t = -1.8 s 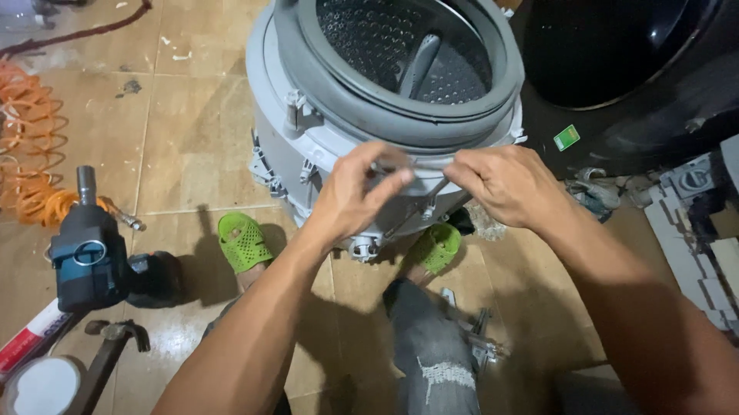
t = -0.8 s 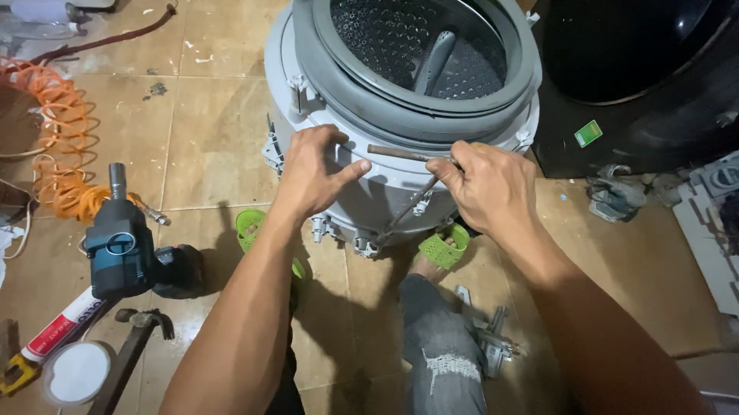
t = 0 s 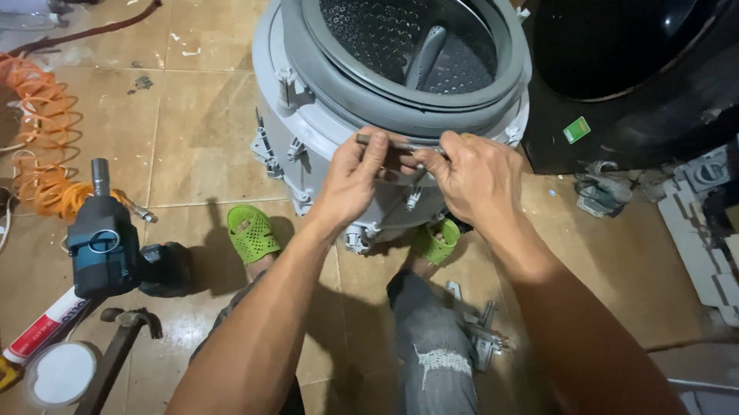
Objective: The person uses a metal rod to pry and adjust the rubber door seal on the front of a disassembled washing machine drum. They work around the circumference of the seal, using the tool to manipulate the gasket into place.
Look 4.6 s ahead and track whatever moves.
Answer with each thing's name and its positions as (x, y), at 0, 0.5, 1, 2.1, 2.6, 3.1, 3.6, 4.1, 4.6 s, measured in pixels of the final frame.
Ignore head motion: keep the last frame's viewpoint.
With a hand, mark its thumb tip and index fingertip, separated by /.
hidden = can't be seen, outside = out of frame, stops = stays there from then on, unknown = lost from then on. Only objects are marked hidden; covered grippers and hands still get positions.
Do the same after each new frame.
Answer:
metal T-handle socket wrench: (418, 176) (415, 171) (412, 172) (415, 172) (414, 176) (415, 177) (429, 173) (490, 173) (489, 182)
left hand: (381, 132)/(406, 145) (388, 120)/(404, 140) (382, 122)/(400, 141) (357, 126)/(375, 127) (360, 127)/(376, 126) (354, 123)/(372, 125) (378, 155)/(359, 162) (371, 182)/(338, 145) (322, 132)/(290, 100)
right hand: (414, 153)/(455, 166) (412, 146)/(451, 161) (415, 142)/(454, 159) (415, 144)/(454, 163) (408, 144)/(452, 164) (409, 146)/(448, 168) (427, 146)/(472, 164) (530, 139)/(532, 174) (510, 153)/(532, 180)

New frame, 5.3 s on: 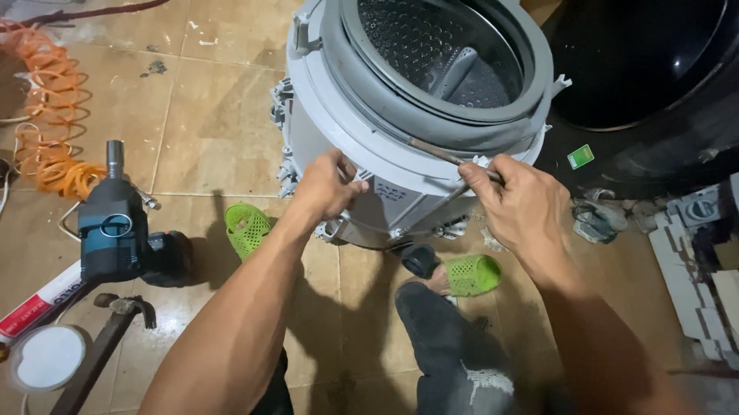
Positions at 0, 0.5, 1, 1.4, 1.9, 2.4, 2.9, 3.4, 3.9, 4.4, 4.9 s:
metal T-handle socket wrench: (456, 193) (451, 190) (433, 186) (433, 178) (431, 177) (461, 190) (468, 193) (469, 192) (468, 200) (459, 190) (514, 203)
left hand: (369, 188)/(353, 179) (357, 182)/(340, 176) (417, 144)/(413, 167) (406, 125)/(422, 131) (407, 120)/(419, 136) (429, 142)/(431, 137) (426, 139)/(430, 138) (428, 136)/(434, 142) (434, 139)/(433, 149) (413, 209)/(396, 201) (402, 229)/(369, 188)
right hand: (467, 166)/(499, 194) (460, 170)/(489, 194) (446, 157)/(472, 191) (439, 145)/(468, 178) (440, 142)/(468, 176) (474, 164)/(502, 190) (472, 169)/(498, 191) (471, 165)/(497, 193) (469, 170)/(493, 203) (464, 163)/(495, 189) (531, 180)/(557, 217)

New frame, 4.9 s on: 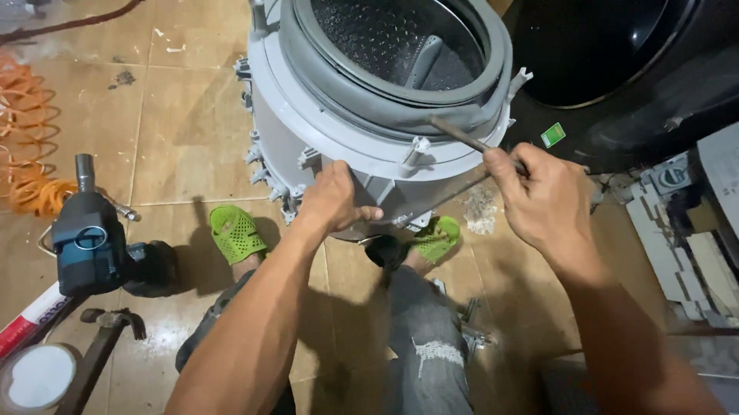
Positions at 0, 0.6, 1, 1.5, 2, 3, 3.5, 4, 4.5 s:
metal T-handle socket wrench: (476, 179) (443, 179) (435, 172) (429, 174) (436, 162) (418, 178) (414, 170) (411, 173) (425, 177)
grey washing machine drum with rubber seal: (379, 106) (386, 107) (391, 108) (389, 111) (394, 111) (395, 110) (383, 109) (388, 112) (390, 112)
left hand: (378, 217)/(343, 180) (360, 179)/(313, 156) (352, 179)/(308, 151) (358, 152)/(341, 143) (274, 135)/(270, 147) (307, 140)/(297, 150) (370, 146)/(370, 159) (361, 140)/(364, 128) (376, 151)/(380, 125)
right hand: (488, 155)/(518, 189) (454, 152)/(484, 185) (445, 141)/(469, 182) (439, 137)/(465, 179) (446, 128)/(470, 170) (420, 162)/(456, 167) (418, 151)/(453, 169) (410, 152)/(445, 166) (423, 160)/(457, 165)

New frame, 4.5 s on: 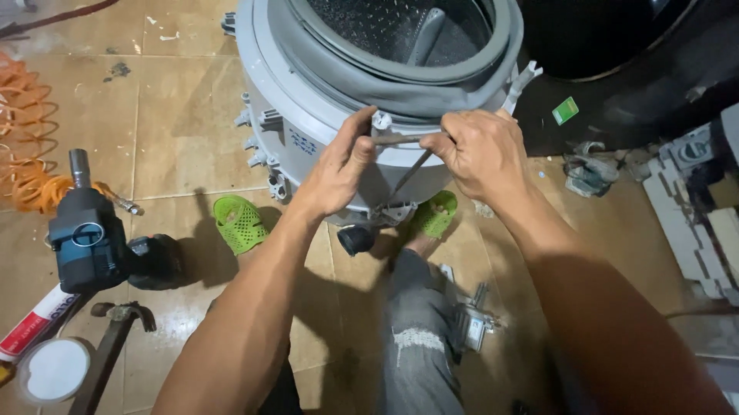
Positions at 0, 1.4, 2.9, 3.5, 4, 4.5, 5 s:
metal T-handle socket wrench: (420, 160) (440, 141) (431, 152) (424, 160) (413, 166) (433, 160) (422, 163)
left hand: (364, 134)/(372, 105) (399, 190)/(379, 113) (372, 118)/(346, 85) (385, 174)/(346, 84) (372, 121)/(341, 81) (367, 115)/(337, 81) (373, 111)/(338, 88)
right hand: (417, 141)/(455, 145) (445, 108)/(484, 126) (433, 122)/(472, 154) (418, 137)/(462, 153) (415, 127)/(439, 171) (438, 142)/(460, 170) (422, 133)/(457, 164)

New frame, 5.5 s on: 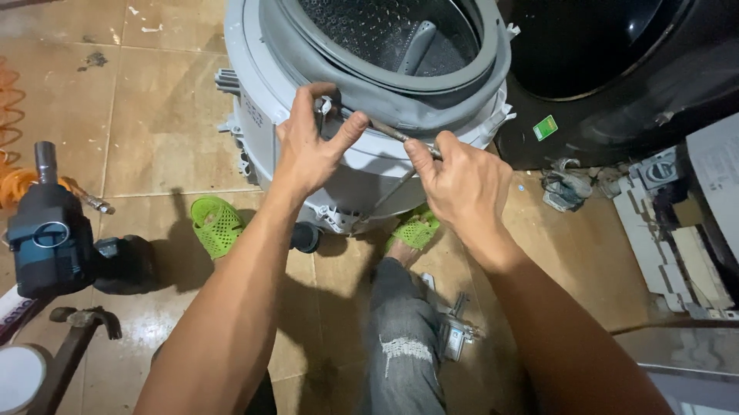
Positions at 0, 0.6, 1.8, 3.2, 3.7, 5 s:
metal T-handle socket wrench: (410, 171) (412, 168) (409, 168) (420, 170) (423, 166) (429, 163)
left hand: (367, 117)/(332, 91) (366, 113)/(332, 91) (361, 110)/(326, 84) (377, 111)/(343, 92) (377, 109)/(343, 98) (386, 110)/(350, 103)
right hand: (414, 142)/(440, 166) (409, 143)/(444, 162) (407, 140)/(442, 160) (422, 138)/(456, 168) (424, 138)/(458, 165) (428, 137)/(463, 164)

